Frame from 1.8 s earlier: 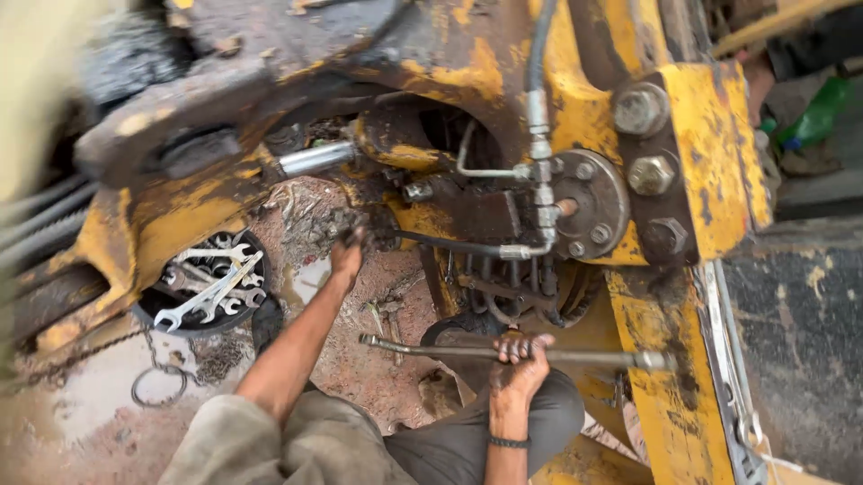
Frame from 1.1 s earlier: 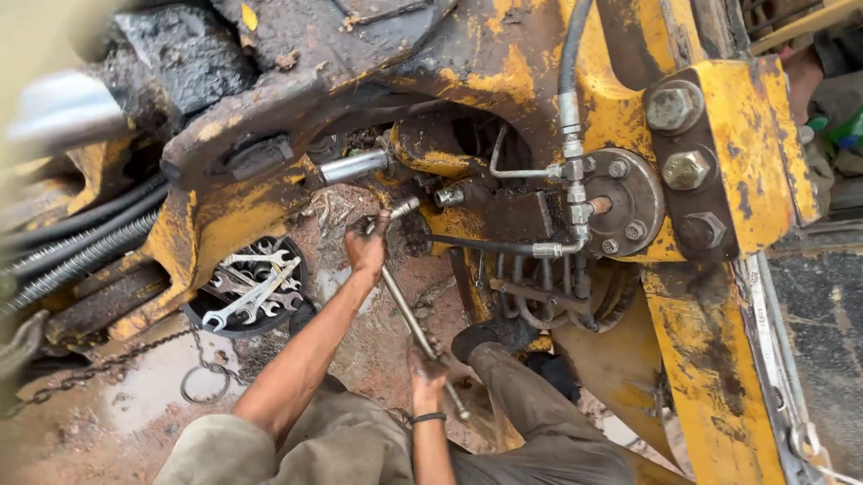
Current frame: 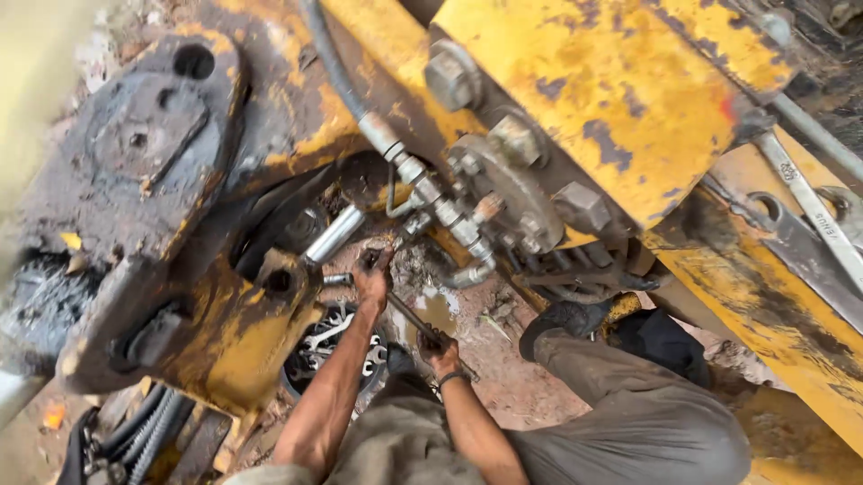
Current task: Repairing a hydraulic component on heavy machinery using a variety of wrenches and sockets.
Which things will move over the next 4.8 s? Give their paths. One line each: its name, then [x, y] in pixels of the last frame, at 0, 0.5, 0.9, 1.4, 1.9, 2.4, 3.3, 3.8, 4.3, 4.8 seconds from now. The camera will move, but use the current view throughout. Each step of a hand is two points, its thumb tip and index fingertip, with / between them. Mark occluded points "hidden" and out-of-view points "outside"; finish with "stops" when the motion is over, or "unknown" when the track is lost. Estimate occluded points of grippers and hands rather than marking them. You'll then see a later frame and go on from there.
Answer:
L-shaped steel wrench bar: [411, 317] [426, 321] [419, 311] [411, 298] [419, 297] [430, 293] [424, 279] [417, 269] [403, 264] [410, 279]
steel socket: [417, 225] hidden hidden hidden [439, 235] [445, 221] [435, 188] [433, 183] [408, 184] [424, 188]
left hand: [393, 247]/[379, 250] [375, 238]/[391, 233] [385, 263]/[371, 246] [420, 255]/[411, 245] [383, 279]/[399, 276] [444, 327]/[456, 322] [444, 336]/[441, 329] [439, 336]/[446, 331] [444, 340]/[449, 338] [448, 355]/[456, 357]
right hand: [442, 326]/[439, 322] [454, 330]/[452, 329] [440, 290]/[435, 285] [428, 304]/[426, 300] [438, 306]/[438, 303] [431, 300]/[421, 297] [458, 332]/[464, 338] [445, 329]/[440, 339] [452, 331]/[447, 340] [457, 348]/[452, 358]

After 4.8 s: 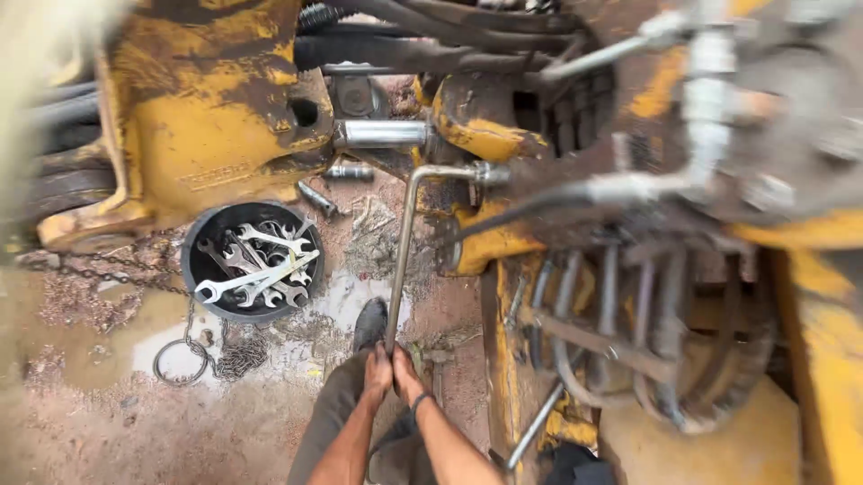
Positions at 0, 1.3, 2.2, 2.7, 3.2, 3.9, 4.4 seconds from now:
L-shaped steel wrench bar: [403, 245] outside outside outside outside [313, 139] [318, 129]
steel socket: [491, 174] outside outside outside outside [506, 105] [498, 107]
left hand: [380, 339]/[383, 349] [370, 102]/[410, 134] outside [254, 65]/[316, 122] [156, 47]/[221, 119] [162, 142]/[149, 153] [172, 127]/[170, 138]

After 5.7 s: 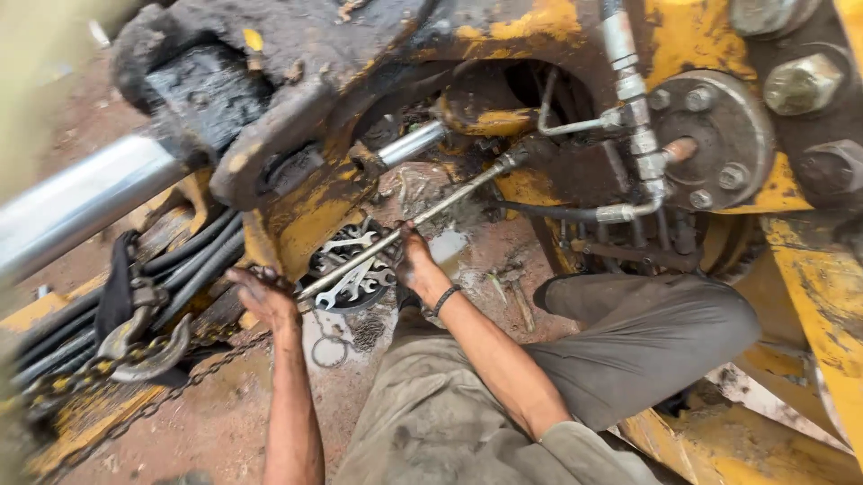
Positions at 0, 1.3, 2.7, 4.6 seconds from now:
left hand: [242, 275]/[274, 281] [212, 249]/[224, 255] [260, 261]/[256, 271] [520, 147]/[510, 137]
right hand: [407, 220]/[396, 228] [417, 200]/[408, 203] [514, 151]/[493, 153] unknown

